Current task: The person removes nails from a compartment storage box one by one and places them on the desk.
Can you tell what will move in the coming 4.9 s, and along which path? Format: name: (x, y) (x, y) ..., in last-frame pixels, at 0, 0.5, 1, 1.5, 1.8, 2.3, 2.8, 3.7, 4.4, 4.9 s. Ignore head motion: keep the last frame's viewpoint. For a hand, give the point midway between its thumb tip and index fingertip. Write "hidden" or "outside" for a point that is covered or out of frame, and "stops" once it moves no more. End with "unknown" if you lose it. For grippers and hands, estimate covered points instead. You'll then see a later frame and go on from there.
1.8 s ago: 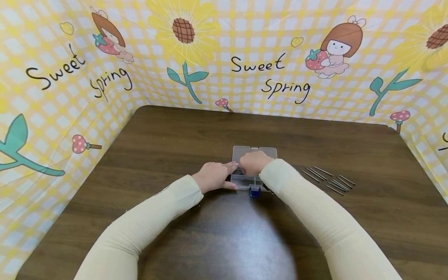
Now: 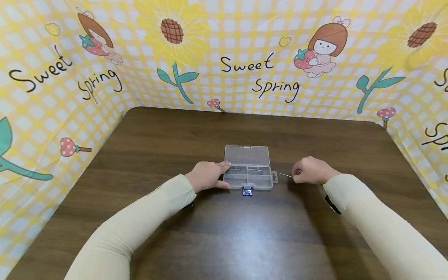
long metal nail: (287, 175) (308, 180) (324, 187) (326, 189) (326, 190) hidden hidden hidden (326, 194) (326, 194)
right hand: (287, 179) (307, 185) (324, 193) (324, 195) (321, 191) (278, 163) (249, 163) (236, 172) stops

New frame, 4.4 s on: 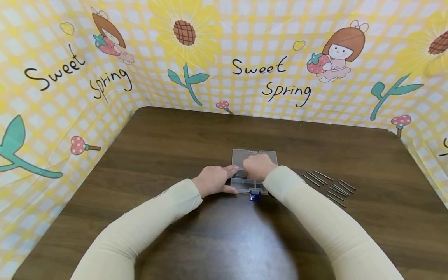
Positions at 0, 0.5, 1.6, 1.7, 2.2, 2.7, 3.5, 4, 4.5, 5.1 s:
long metal nail: hidden hidden hidden hidden (294, 168) (330, 175) (353, 180) stops
right hand: (243, 174) (241, 173) (255, 172) (262, 170) (293, 171) (323, 178) (350, 184) (348, 185) (340, 177) (282, 168)

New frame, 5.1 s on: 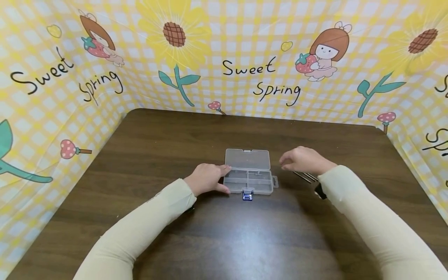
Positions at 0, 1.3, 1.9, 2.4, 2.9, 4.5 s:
right hand: (273, 166) (255, 174) (260, 172) (298, 178) unknown

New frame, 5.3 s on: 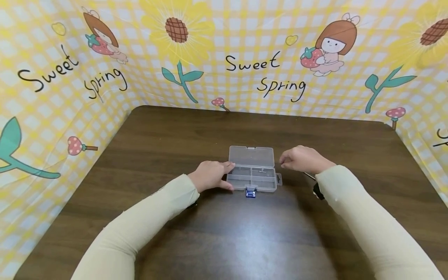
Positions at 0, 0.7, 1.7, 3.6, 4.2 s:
right hand: (273, 165) (261, 173) (257, 174) (348, 188) (348, 193)

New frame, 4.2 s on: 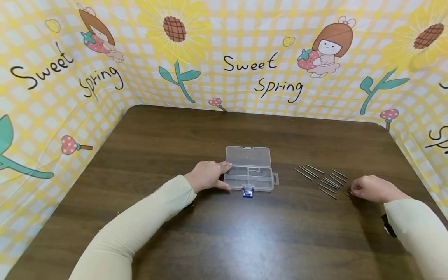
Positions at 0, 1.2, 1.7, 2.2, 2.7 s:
right hand: (343, 193) (267, 165) (251, 173) (252, 170) (253, 175)

